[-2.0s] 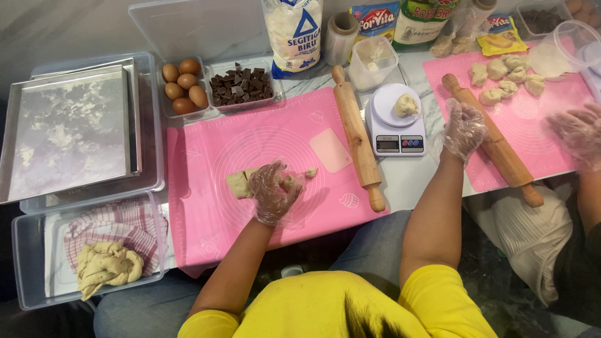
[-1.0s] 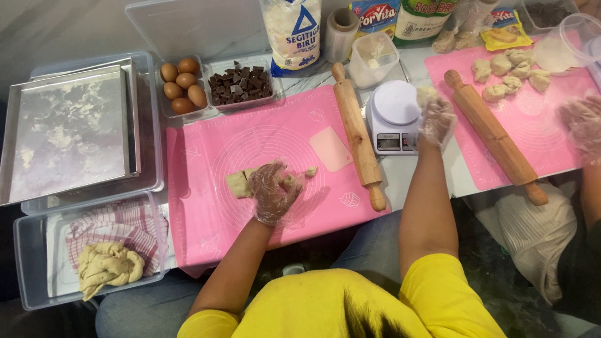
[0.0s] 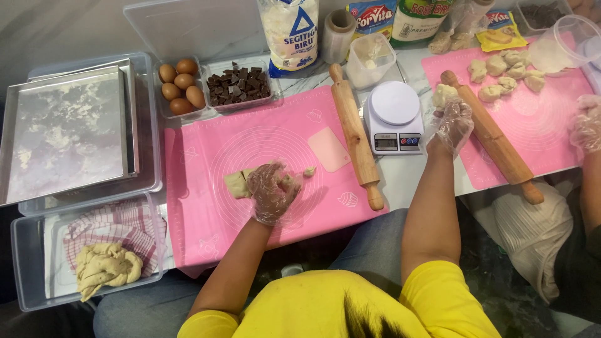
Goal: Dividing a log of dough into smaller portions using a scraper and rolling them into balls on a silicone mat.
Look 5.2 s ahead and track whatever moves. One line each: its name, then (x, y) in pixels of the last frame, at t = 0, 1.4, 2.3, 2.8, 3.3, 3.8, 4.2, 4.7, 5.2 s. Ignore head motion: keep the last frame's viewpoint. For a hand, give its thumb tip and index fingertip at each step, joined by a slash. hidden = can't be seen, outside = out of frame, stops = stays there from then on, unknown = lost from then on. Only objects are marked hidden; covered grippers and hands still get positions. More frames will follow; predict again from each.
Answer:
round dough portion: (444, 95) (289, 182) (280, 185) (280, 185) (281, 184) (282, 185) (284, 188) (290, 180) (404, 122)
left hand: (301, 184)/(279, 164) (294, 180)/(286, 170) (288, 182)/(281, 179) (290, 181)/(286, 179) (291, 180)/(287, 176) (291, 180)/(287, 176) (300, 185)/(283, 177) (290, 179)/(273, 163) (287, 175)/(276, 161)
right hand: (450, 101)/(446, 101) (299, 170)/(301, 170) (325, 153)/(318, 149) (403, 145)/(408, 138) (408, 143)/(411, 139) (409, 141)/(409, 135) (381, 126)/(388, 120) (286, 191)/(277, 168) (416, 95)/(404, 112)

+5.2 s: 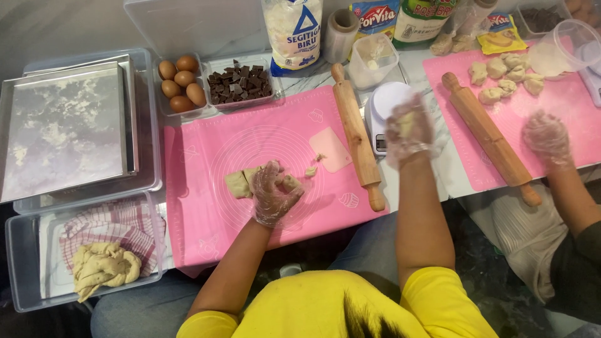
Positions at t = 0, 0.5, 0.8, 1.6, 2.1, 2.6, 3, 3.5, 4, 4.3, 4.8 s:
round dough portion: (407, 123) (444, 118) (444, 124) (404, 103) (408, 104) (408, 104) (408, 104) (403, 105) (292, 172) (287, 178) (288, 185)
left hand: (289, 175)/(279, 160) (286, 175)/(281, 169) (286, 174)/(281, 169) (287, 176)/(283, 173) (287, 177)/(281, 174) (288, 177)/(283, 175) (287, 177)/(283, 176) (290, 179)/(283, 174) (296, 175)/(287, 162) (298, 179)/(291, 167) (295, 181)/(292, 172)
right hand: (419, 96)/(407, 113) (468, 96)/(463, 93) (479, 104)/(460, 119) (396, 103)/(408, 91) (448, 92)/(455, 82) (476, 98)/(474, 98) (449, 96)/(456, 93) (397, 110)/(404, 93) (295, 170)/(295, 162) (283, 189)/(280, 182) (301, 156)/(302, 154)

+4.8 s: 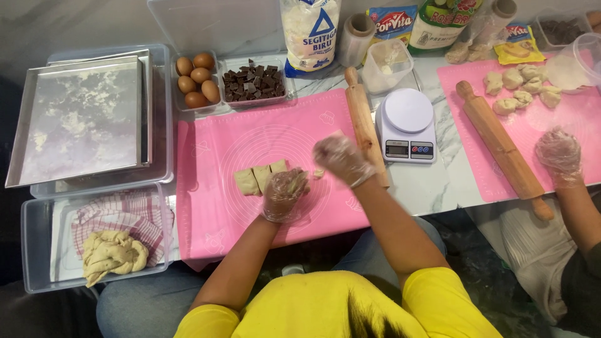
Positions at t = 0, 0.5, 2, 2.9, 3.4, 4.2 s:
round dough portion: (296, 185) (292, 180) (412, 112) (412, 112) (407, 111) (360, 154)
left hand: (304, 181)/(301, 172) (298, 187)/(296, 177) (316, 187)/(285, 155) (299, 178)/(308, 179) (313, 182)/(294, 156) (324, 184)/(304, 160)
right hand: (311, 157)/(312, 155) (320, 175)/(321, 173) (433, 100)/(438, 100) (467, 106)/(468, 105) (401, 115)/(414, 93) (369, 130)/(361, 141)

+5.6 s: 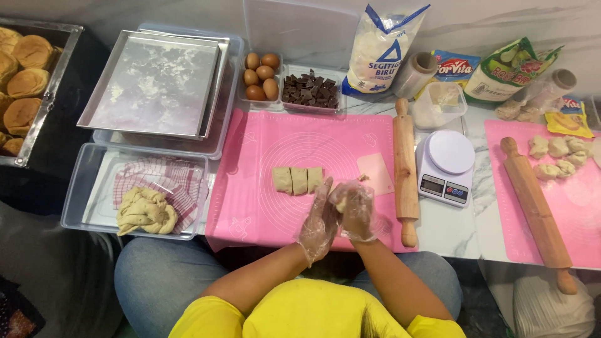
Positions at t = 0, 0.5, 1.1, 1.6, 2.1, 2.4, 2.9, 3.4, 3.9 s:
round dough portion: (342, 202) (323, 218) (318, 201) (320, 200) (322, 198) (313, 205) (313, 201) (321, 205) (327, 204)
left hand: (323, 187)/(333, 177) (313, 206)/(307, 197) (306, 180)/(320, 171) (290, 183)/(312, 176) (300, 172)/(314, 155) (324, 195)/(317, 160) (309, 181)/(321, 164) (311, 189)/(319, 176) (315, 182)/(333, 163)
right hand: (352, 187)/(339, 205) (325, 229)/(321, 198) (339, 211)/(338, 178) (305, 204)/(320, 173) (327, 196)/(335, 164) (319, 204)/(334, 167) (323, 188)/(339, 156) (326, 225)/(344, 181) (330, 225)/(336, 187)

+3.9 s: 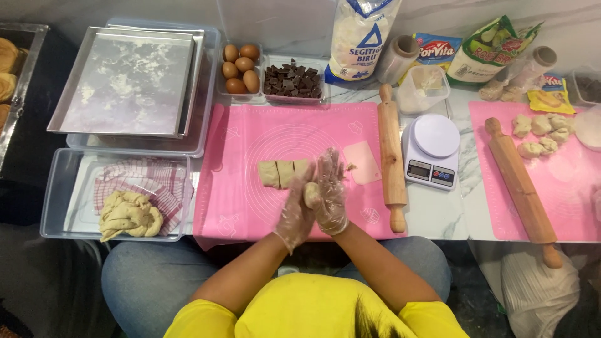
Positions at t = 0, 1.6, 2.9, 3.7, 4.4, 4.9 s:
round dough portion: (312, 194) (309, 197) (317, 183) (318, 183) (318, 184) (329, 167)
dough log cut in three: (283, 173) (283, 173) (295, 170) (296, 164) (275, 112) (267, 121)
left hand: (298, 172)/(316, 152) (284, 199)/(289, 164) (305, 187)/(293, 170) (304, 175)/(295, 160) (282, 116)/(273, 104) (313, 159)/(307, 130)
right hand: (316, 215)/(320, 176) (293, 181)/(300, 168) (316, 193)/(320, 174) (318, 191)/(321, 173) (316, 193)/(318, 174) (323, 174)/(332, 162)

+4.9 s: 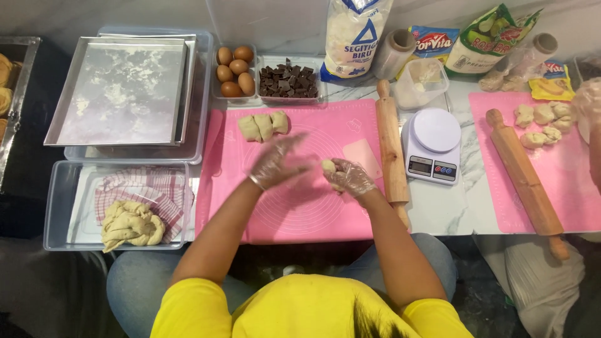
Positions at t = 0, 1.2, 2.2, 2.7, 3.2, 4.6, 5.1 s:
round dough portion: (329, 167) (394, 155) (358, 167) (335, 162) (306, 184) hidden hidden
tiny dough scraps: hidden (346, 176) (324, 138) (318, 125) stops
left hand: (312, 161)/(304, 132) (356, 176)/(354, 162) (333, 142)/(331, 140) (329, 171)/(327, 159) (325, 212)/(321, 202) (281, 215)/(256, 168) (276, 212)/(254, 167)
right hand: (323, 175)/(331, 162) (402, 136)/(403, 136) (350, 167)/(352, 162) (342, 151)/(329, 150) (338, 172)/(345, 141) (285, 198)/(288, 172) (265, 209)/(277, 174)

